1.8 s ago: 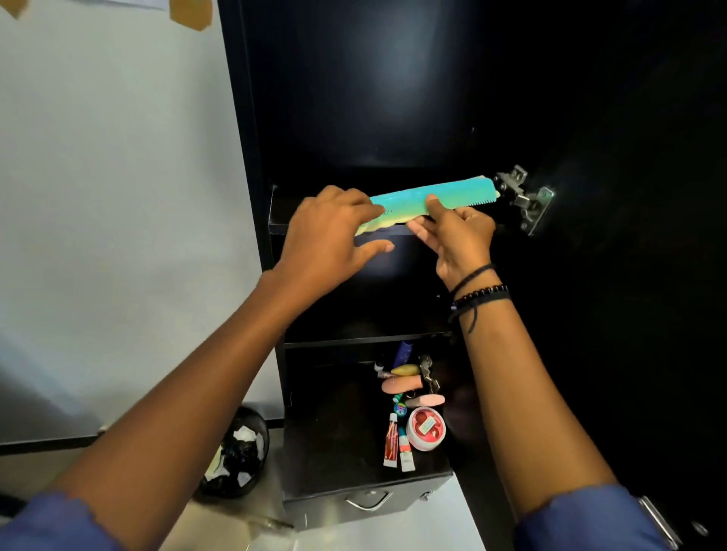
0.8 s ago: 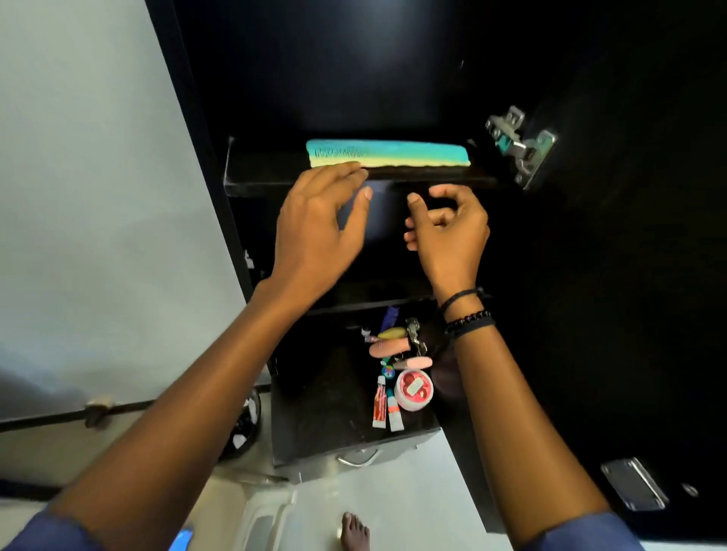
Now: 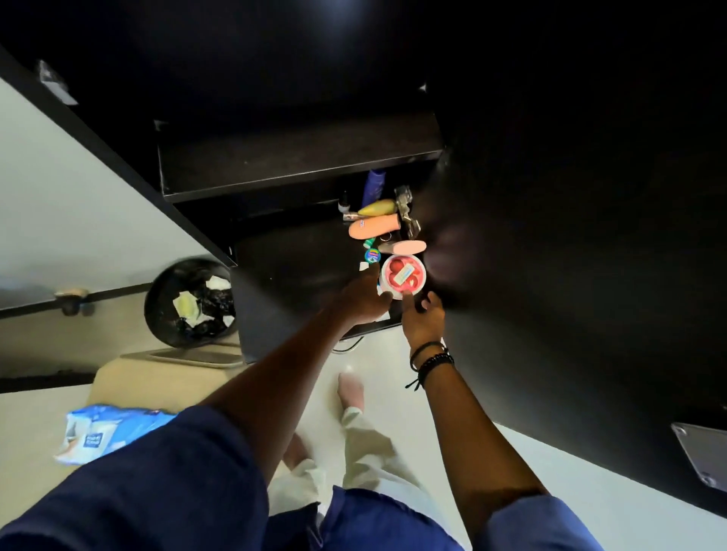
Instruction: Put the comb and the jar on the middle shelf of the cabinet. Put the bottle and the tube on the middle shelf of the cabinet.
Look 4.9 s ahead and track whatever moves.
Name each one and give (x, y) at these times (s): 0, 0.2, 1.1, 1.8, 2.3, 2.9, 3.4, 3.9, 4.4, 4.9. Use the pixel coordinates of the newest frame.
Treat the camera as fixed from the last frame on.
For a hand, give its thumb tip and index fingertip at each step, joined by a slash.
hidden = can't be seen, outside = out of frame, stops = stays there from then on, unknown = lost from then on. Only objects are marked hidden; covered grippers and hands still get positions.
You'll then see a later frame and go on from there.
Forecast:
round pink and white jar: (403, 275) (404, 273) (365, 306) (252, 208) hidden hidden hidden hidden hidden hidden
pink Vaseline lotion bottle: (404, 247) (404, 247) (404, 247) (404, 247) (404, 247) (404, 247) (404, 247) (404, 247) (404, 247) (374, 260)
left hand: (389, 293)/(382, 270) (388, 284)/(379, 261) (359, 315)/(350, 300) (238, 225)/(213, 174) unknown
right hand: (406, 291)/(422, 294) (397, 283)/(407, 281) (361, 309)/(373, 305) (274, 221)/(313, 181) unknown

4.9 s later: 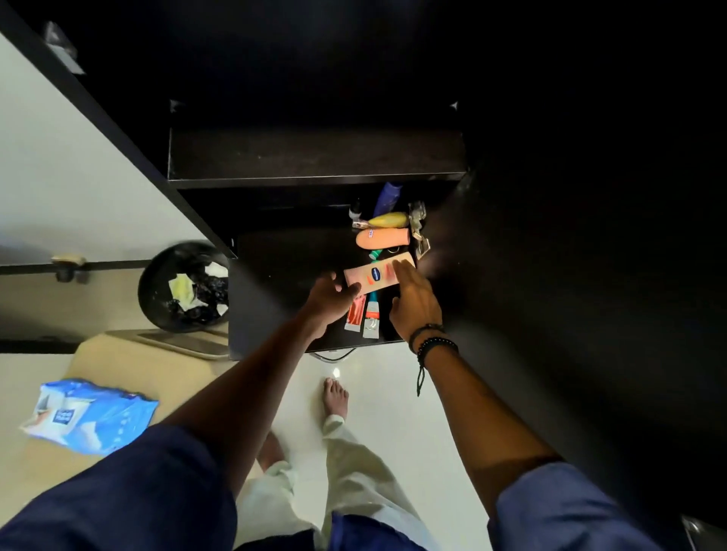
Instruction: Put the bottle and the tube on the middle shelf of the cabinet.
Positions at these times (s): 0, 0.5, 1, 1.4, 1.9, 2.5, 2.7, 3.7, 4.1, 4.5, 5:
pink Vaseline lotion bottle: (378, 274) (372, 265) (342, 268) (311, 278) (300, 282) outside hidden (176, 75) (204, 58) (207, 63) (203, 49)
small white tube with teal cap: (371, 317) (371, 317) (371, 317) (369, 316) (363, 290) (208, 41) hidden (222, 52) (280, 92) (282, 90) (270, 93)
left hand: (358, 286)/(344, 275) (364, 270)/(352, 267) (344, 269)/(340, 259) (312, 290)/(308, 284) (299, 301)/(295, 287) (46, 107)/outside unknown
right hand: (395, 296)/(397, 262) (395, 284)/(382, 254) (354, 298)/(363, 287) (370, 316)/(374, 312) (352, 298)/(361, 297) (262, 96)/(271, 61) outside (272, 103)/(274, 83) (289, 122)/(304, 120) (284, 107)/(298, 122) (217, 86)/(234, 78)

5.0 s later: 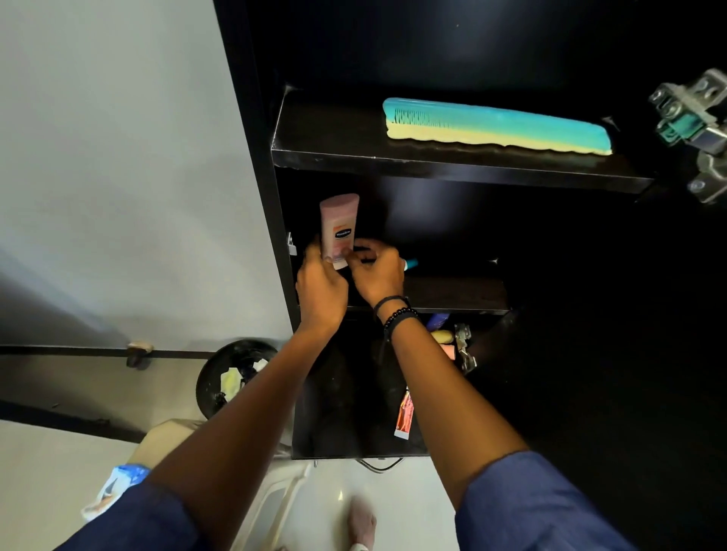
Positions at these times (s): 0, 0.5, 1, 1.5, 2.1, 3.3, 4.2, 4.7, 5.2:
blue Nivea bottle: (437, 322) (437, 322) (437, 322) (429, 323) (453, 341) (374, 227) (358, 236) stops
red toothpaste tube: (404, 416) (404, 416) (404, 416) (404, 416) (408, 409) (326, 317) (355, 294) (401, 285) (391, 288)
left hand: (329, 259)/(322, 238) (325, 270)/(308, 237) (372, 333)/(378, 308) (388, 336)/(395, 314) (416, 392)/(400, 390) (333, 317)/(321, 312) (347, 297)/(349, 273) (362, 323)/(349, 296) (367, 351)/(366, 332)
right hand: (344, 250)/(351, 244) (339, 251)/(354, 245) (438, 323)/(448, 326) (435, 318)/(448, 322) (451, 351)/(466, 341) (369, 224)/(388, 210) (374, 257)/(377, 245) (426, 268)/(429, 274) (437, 269)/(436, 289)

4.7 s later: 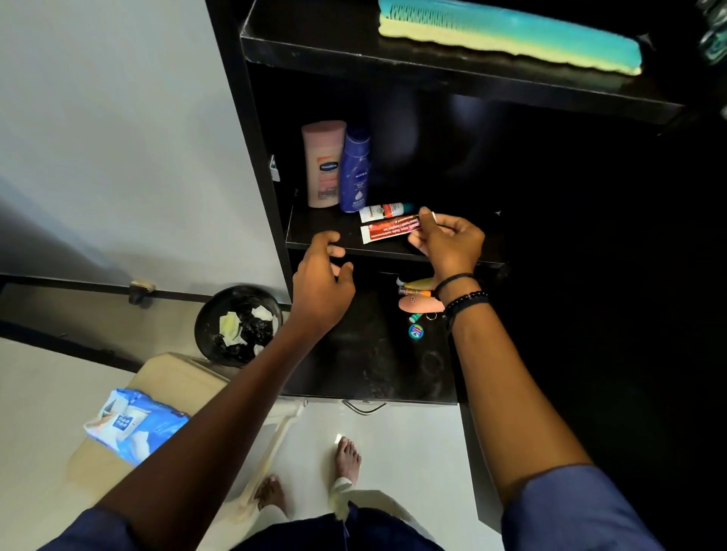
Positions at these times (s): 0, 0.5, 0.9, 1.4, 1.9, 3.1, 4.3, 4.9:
small round blue-green balm tub: (416, 332) (416, 332) (416, 331) (414, 331) (446, 254) (451, 225) stops
yellow bottle with white cap: (419, 284) (419, 284) (419, 284) (419, 284) (419, 284) (434, 283) (383, 296) (336, 192)
peach oval bottle: (420, 304) (420, 304) (420, 304) (420, 304) (420, 304) (430, 304) (421, 307) (448, 192)
left hand: (349, 264)/(339, 235) (355, 295)/(355, 275) (373, 335)/(379, 319) (373, 342)/(377, 327) (383, 314)/(385, 297) (416, 289)/(414, 285) (389, 313)/(387, 282) (352, 204)/(327, 175)
right hand: (422, 212)/(425, 219) (433, 213)/(431, 235) (407, 336)/(420, 318) (405, 330)/(415, 322) (431, 256)/(448, 247) (422, 306)/(429, 313) (419, 307)/(433, 293) (442, 196)/(463, 181)

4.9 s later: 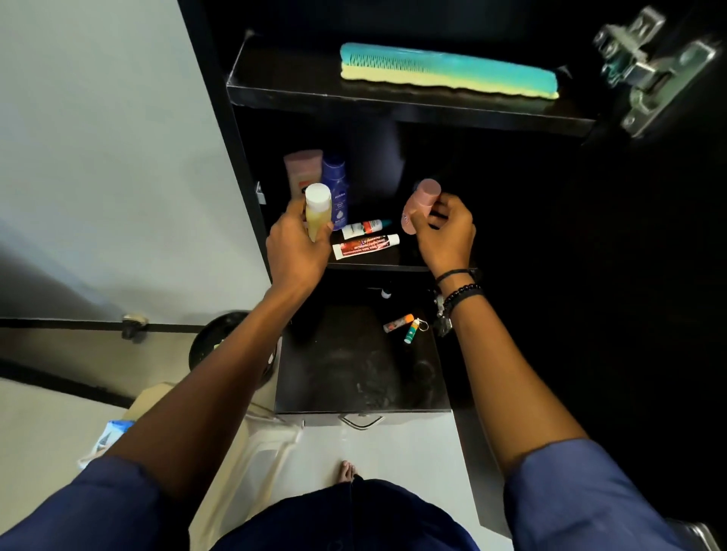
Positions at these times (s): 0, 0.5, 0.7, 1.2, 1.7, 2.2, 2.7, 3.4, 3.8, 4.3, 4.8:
red toothpaste tube: (366, 245) (366, 245) (366, 245) (366, 245) (366, 245) (366, 245) (366, 245) (375, 263) (372, 251) (373, 243) (364, 241)
yellow bottle with white cap: (318, 211) (308, 212) (310, 212) (310, 210) (302, 212) (300, 217) (311, 233) (324, 237) (329, 238) (337, 247) (333, 229)
left hand: (333, 221)/(308, 197) (322, 225)/(299, 206) (323, 227)/(299, 210) (320, 225)/(299, 217) (316, 227)/(294, 214) (312, 227)/(289, 220) (312, 230)/(288, 229) (327, 240)/(296, 235) (334, 257)/(313, 224) (327, 255)/(326, 228) (315, 253)/(315, 222)
right hand: (414, 209)/(432, 195) (408, 208)/(426, 193) (408, 212)/(427, 196) (410, 211)/(422, 204) (415, 204)/(428, 188) (417, 208)/(434, 189) (400, 209)/(420, 197) (380, 256)/(387, 249) (369, 248)/(388, 236) (370, 258)/(384, 243) (362, 257)/(377, 241)

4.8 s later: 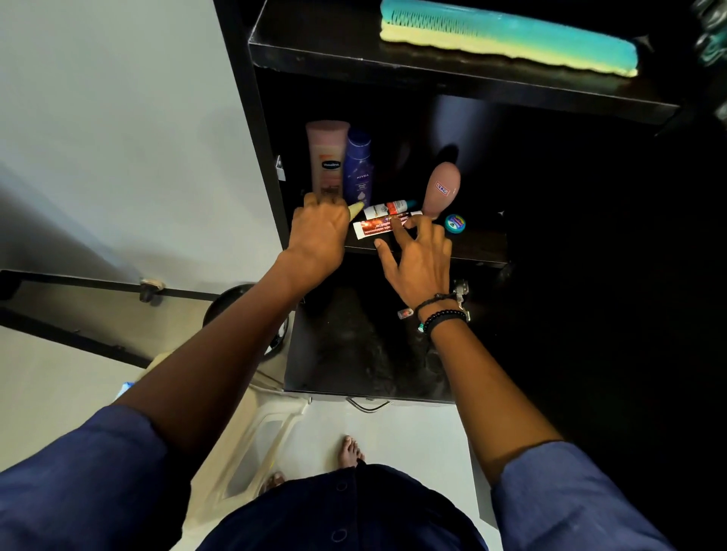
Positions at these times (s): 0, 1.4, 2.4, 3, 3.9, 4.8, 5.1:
yellow bottle with white cap: (354, 210) (325, 194) stops
lip balm stick with orange cap: (406, 312) hidden (418, 305) (410, 293) (393, 273) (379, 261) (374, 229)
green inhaler keychain: (421, 327) hidden (431, 316) (450, 297) (472, 230) stops
small pale bottle with black cap: (404, 278) (404, 278) (404, 278) (404, 278) (404, 278) (401, 286) (421, 251)
left hand: (333, 235)/(335, 201) (367, 259)/(357, 223) (410, 309)/(412, 304) (413, 306)/(406, 294) (397, 282)/(392, 270) (381, 277)/(378, 256) (385, 243)/(383, 212)
right hand: (383, 243)/(399, 225) (396, 271)/(414, 259) (426, 325)/(433, 309) (436, 315)/(455, 282) (417, 287)/(427, 282) (398, 284)/(401, 287) (416, 246)/(420, 246)

